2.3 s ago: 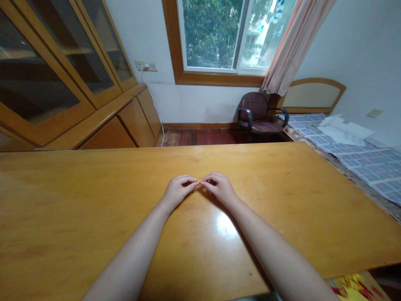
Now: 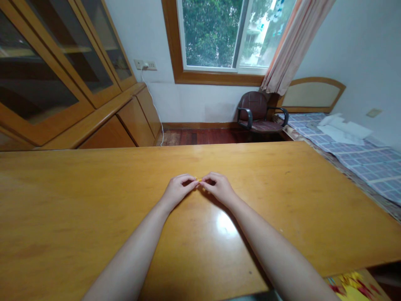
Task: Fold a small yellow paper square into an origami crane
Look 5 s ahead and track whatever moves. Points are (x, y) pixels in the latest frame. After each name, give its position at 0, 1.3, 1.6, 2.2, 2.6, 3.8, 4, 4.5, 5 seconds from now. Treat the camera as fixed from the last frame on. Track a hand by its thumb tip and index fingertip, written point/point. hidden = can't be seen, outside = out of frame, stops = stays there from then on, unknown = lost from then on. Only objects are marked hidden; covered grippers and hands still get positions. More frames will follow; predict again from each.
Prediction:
left hand: (198, 183)/(198, 185) (198, 182)/(197, 186) (196, 179)/(195, 180) (195, 178)/(193, 174) (194, 178)/(194, 177) (197, 181)/(199, 181) (197, 181)/(198, 179) (195, 179)/(195, 179) (195, 180)/(195, 180)
right hand: (201, 183)/(202, 185) (201, 184)/(200, 186) (201, 182)/(201, 182) (206, 177)/(205, 178) (205, 177)/(203, 179) (201, 182)/(200, 183) stops

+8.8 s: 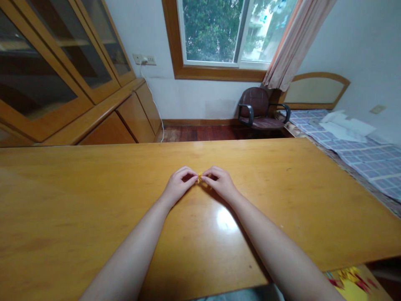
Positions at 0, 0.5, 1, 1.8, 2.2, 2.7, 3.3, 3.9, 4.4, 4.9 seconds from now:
small yellow origami crane: (199, 177) (199, 175) (199, 177) (194, 171) (195, 171) (196, 174) (197, 177) (198, 177) (198, 177) (204, 170)
left hand: (197, 177)/(197, 179) (196, 176)/(197, 174) (197, 176)/(198, 177) (192, 171)/(191, 172) (192, 172)/(191, 173) (193, 173)/(193, 173) (194, 176)/(195, 175) (195, 178)/(196, 177) (195, 179)/(195, 173) (193, 174)/(192, 167)
right hand: (203, 178)/(203, 180) (203, 177)/(202, 178) (203, 177)/(201, 179) (203, 177)/(203, 179) (205, 176)/(204, 178) (205, 176)/(204, 178) (203, 177)/(203, 178) (202, 179)/(200, 178) (203, 179)/(201, 180) (208, 172)/(208, 172)

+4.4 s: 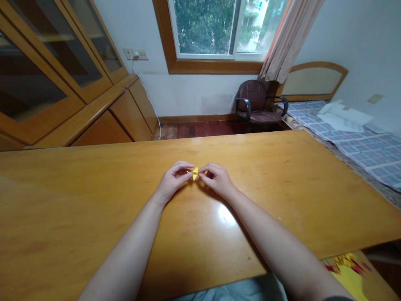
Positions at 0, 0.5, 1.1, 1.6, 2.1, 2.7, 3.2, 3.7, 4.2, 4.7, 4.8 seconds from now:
small yellow origami crane: (195, 173) (201, 166) (202, 165) (200, 166) (197, 170) stops
right hand: (201, 175)/(199, 176) (205, 168)/(205, 168) (206, 166)/(206, 166) (204, 168)/(204, 168) (202, 171)/(202, 171) stops

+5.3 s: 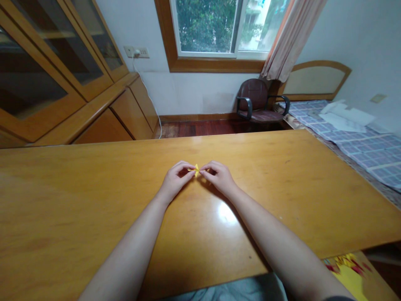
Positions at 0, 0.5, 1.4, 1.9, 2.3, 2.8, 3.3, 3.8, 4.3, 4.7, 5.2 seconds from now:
small yellow origami crane: (197, 171) (197, 170) (197, 172) (197, 171) (198, 171) (198, 171) (198, 173) (198, 173) (208, 165) (253, 169) (266, 169)
left hand: (195, 172)/(195, 170) (195, 173)/(196, 172) (196, 174)/(196, 171) (195, 173)/(195, 168) (194, 172)/(196, 169) (191, 169)/(192, 166) (186, 168)/(187, 166) (181, 166)/(182, 165) (180, 168)/(184, 167) stops
right hand: (201, 172)/(201, 173) (201, 172)/(201, 174) (201, 173)/(200, 174) (201, 172)/(201, 173) (201, 172)/(202, 173) (202, 172)/(202, 173) (202, 173)/(201, 174) (202, 173)/(202, 174) (212, 166)/(212, 167) (257, 169)/(256, 171) (269, 171)/(269, 173)

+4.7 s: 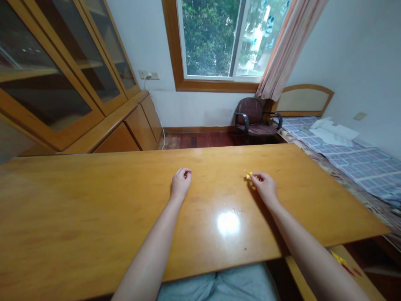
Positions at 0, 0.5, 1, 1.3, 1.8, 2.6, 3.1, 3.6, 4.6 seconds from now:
small yellow origami crane: (249, 176) (259, 177) stops
left hand: (189, 174)/(192, 174) (189, 174)/(192, 174) (189, 174)/(193, 174) (189, 174)/(193, 174) (194, 176)/(197, 172) (200, 214)/(201, 189) unknown
right hand: (252, 176)/(251, 177) (262, 178)/(262, 180) (265, 177)/(266, 180) (263, 178)/(265, 180) (246, 190)/(246, 187) (207, 220)/(204, 191) unknown

